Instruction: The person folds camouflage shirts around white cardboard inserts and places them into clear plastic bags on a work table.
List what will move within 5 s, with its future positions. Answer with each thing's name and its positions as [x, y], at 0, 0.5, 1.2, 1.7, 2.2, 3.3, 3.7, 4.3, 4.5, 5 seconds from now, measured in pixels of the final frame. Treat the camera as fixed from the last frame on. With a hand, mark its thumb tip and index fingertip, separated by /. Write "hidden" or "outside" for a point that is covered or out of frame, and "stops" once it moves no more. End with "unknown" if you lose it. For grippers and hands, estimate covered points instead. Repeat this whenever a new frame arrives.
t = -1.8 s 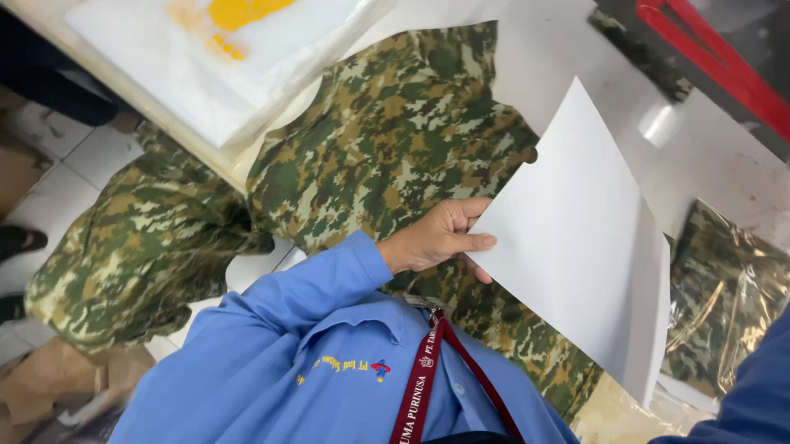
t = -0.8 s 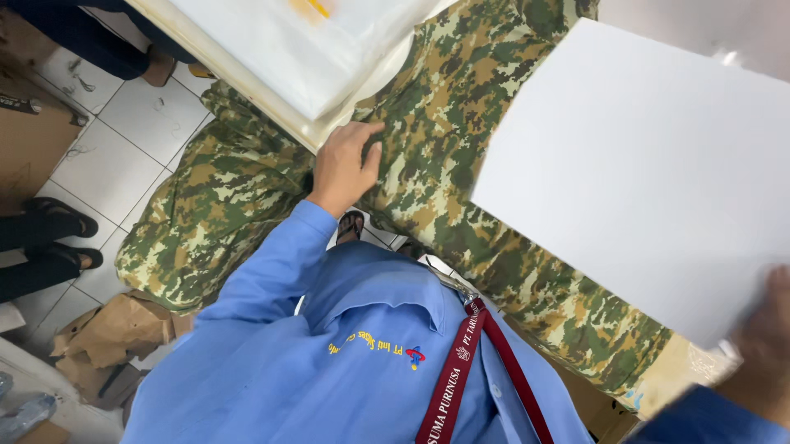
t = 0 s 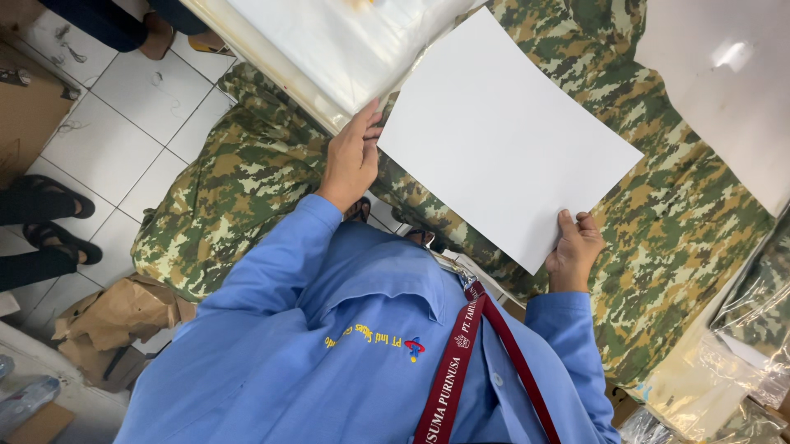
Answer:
white cardboard insert: [506, 142] [502, 140] [498, 145] [486, 201] stops
camouflage shirt: [623, 222] [623, 222] [623, 222] [624, 174] [643, 203] [592, 219] [583, 212] [587, 209] [600, 196] [598, 215]
left hand: [369, 149]/[373, 106] [435, 152]/[457, 132] [517, 98]/[503, 50] [516, 100]/[502, 52] [502, 92]/[511, 101] [475, 108]/[495, 110] [483, 106]/[474, 113] [451, 112]/[476, 112] [458, 108]/[478, 105] [489, 113]/[490, 105]
right hand: [567, 219]/[577, 224] [564, 215]/[574, 220] [639, 167]/[643, 180] [625, 35]/[639, 31] [567, 168]/[565, 147] [720, 317]/[729, 305] [709, 267]/[732, 263] [632, 179]/[639, 159] [532, 158]/[540, 143] [527, 243]/[537, 239]

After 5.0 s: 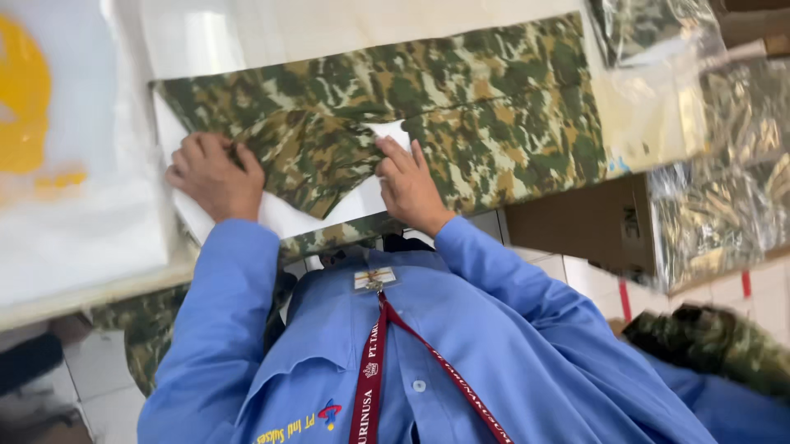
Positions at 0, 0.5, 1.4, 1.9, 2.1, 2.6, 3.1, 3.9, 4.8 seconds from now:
camouflage shirt: [401, 117] [419, 118] [442, 123] [404, 147] [420, 140] [425, 161] [346, 150] [326, 144] [345, 142]
left hand: [239, 156]/[226, 155] [259, 189]/[240, 178] [425, 135]/[404, 100] [237, 278]/[208, 309] [310, 278]/[298, 281] [256, 244]/[267, 240] [223, 197]/[207, 178] [235, 175]/[191, 125] [212, 188]/[195, 171]
right hand: [387, 192]/[386, 183] [559, 191]/[578, 183] [561, 65]/[577, 40] [613, 172]/[585, 166] [582, 202]/[567, 195] [635, 122]/[626, 127] [440, 76]/[435, 76] [251, 109]/[239, 102] [237, 169]/[226, 162]

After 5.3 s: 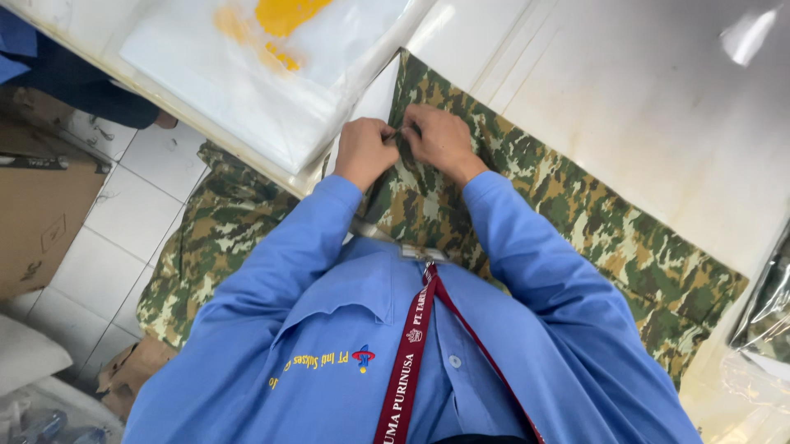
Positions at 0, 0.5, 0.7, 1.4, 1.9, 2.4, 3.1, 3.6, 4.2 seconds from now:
camouflage shirt: [518, 197] [503, 198] [501, 198] [479, 192] [466, 194] [463, 201] [502, 229] [528, 231] [528, 231]
small clear plastic clip: hidden hidden hidden [426, 100] [382, 135] [380, 135] hidden hidden [425, 163]
left hand: [395, 148]/[396, 144] [389, 149]/[383, 127] [389, 148]/[383, 124] [383, 156]/[369, 118] [380, 157]/[365, 106] [378, 158]/[362, 103] [378, 160]/[379, 108] [421, 207]/[425, 165] [529, 267]/[564, 245]
right hand: [408, 139]/[410, 138] outside outside [436, 93]/[433, 87] [392, 134]/[390, 134] [388, 133]/[389, 137] [399, 150]/[398, 153] [503, 271]/[502, 255] [690, 338]/[728, 341]

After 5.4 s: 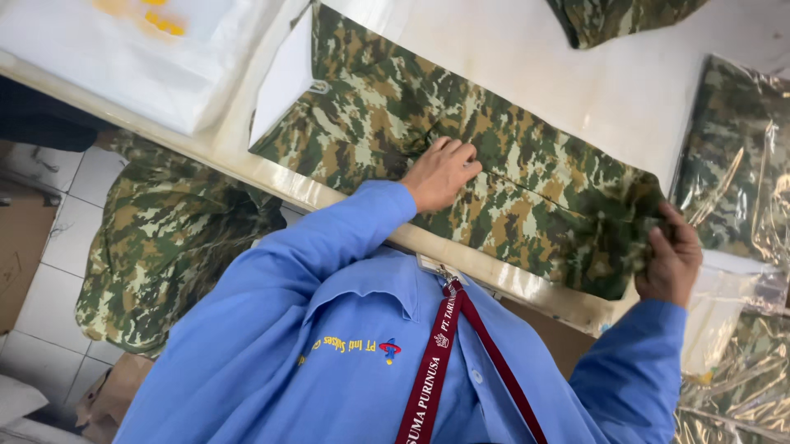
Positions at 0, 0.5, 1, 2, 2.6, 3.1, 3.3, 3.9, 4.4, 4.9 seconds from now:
white cardboard insert: [284, 76] [284, 76] [349, 112] [487, 189] [483, 188] [500, 199] stops
camouflage shirt: [463, 154] [371, 121] [356, 101] [506, 109] [506, 99] [512, 81] [513, 79] [513, 79] [505, 106] [499, 108]
left hand: [456, 180]/[474, 175] [222, 39]/[285, 69] [258, 75]/[249, 54] [431, 150]/[420, 120] [439, 155]/[431, 117] [428, 164]/[447, 156] [425, 165]/[447, 157] [425, 165]/[443, 150] [418, 166]/[434, 111] [399, 165]/[426, 121]
right hand: [655, 235]/[677, 207] [306, 61]/outside [353, 199]/[347, 172] [559, 192]/[562, 195] [557, 189]/[562, 198] [569, 79]/[587, 54] [474, 53]/[487, 13] [499, 175]/[534, 141] [446, 177]/[448, 152] [439, 166]/[443, 172]

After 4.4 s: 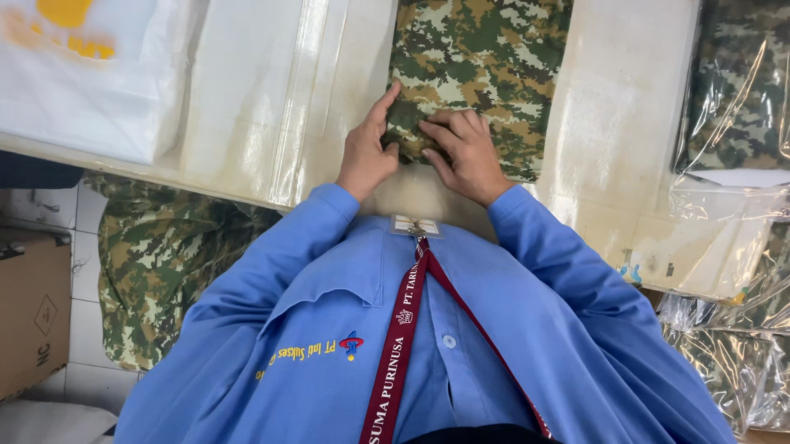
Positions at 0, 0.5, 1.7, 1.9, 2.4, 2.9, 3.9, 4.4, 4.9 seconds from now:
clear plastic bag with yellow emblem: [74, 35] [74, 35] hidden hidden hidden hidden outside outside outside
left hand: [394, 152]/[398, 90] [374, 154]/[391, 104] [446, 155]/[457, 145] [429, 145]/[456, 147] [425, 166]/[433, 157] [398, 180]/[412, 152] outside outside outside
right hand: [427, 157]/[424, 131] [417, 148]/[422, 152] [534, 182]/[522, 158] [552, 171]/[539, 149] [545, 183]/[539, 179] [459, 177]/[453, 135] [380, 165]/[387, 114] stops

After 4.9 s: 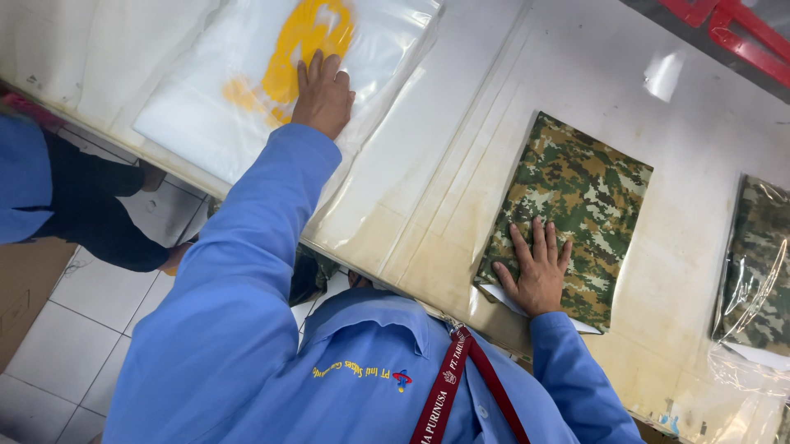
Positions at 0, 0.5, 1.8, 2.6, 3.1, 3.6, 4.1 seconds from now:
clear plastic bag with yellow emblem: [299, 68] [294, 69] [555, 272] [558, 262] [549, 266] [556, 261] [640, 214]
left hand: [354, 100]/[342, 94] [331, 84]/[333, 76] [525, 302]/[517, 286] [641, 327]/[615, 296] [581, 292]/[561, 299] [659, 308]/[639, 301] [634, 369]/[644, 361]
right hand: [496, 271]/[514, 233] [495, 272]/[515, 233] [702, 348]/[652, 317] [607, 300]/[611, 306] [616, 301]/[627, 320] [610, 321]/[608, 319] [583, 244]/[606, 231]

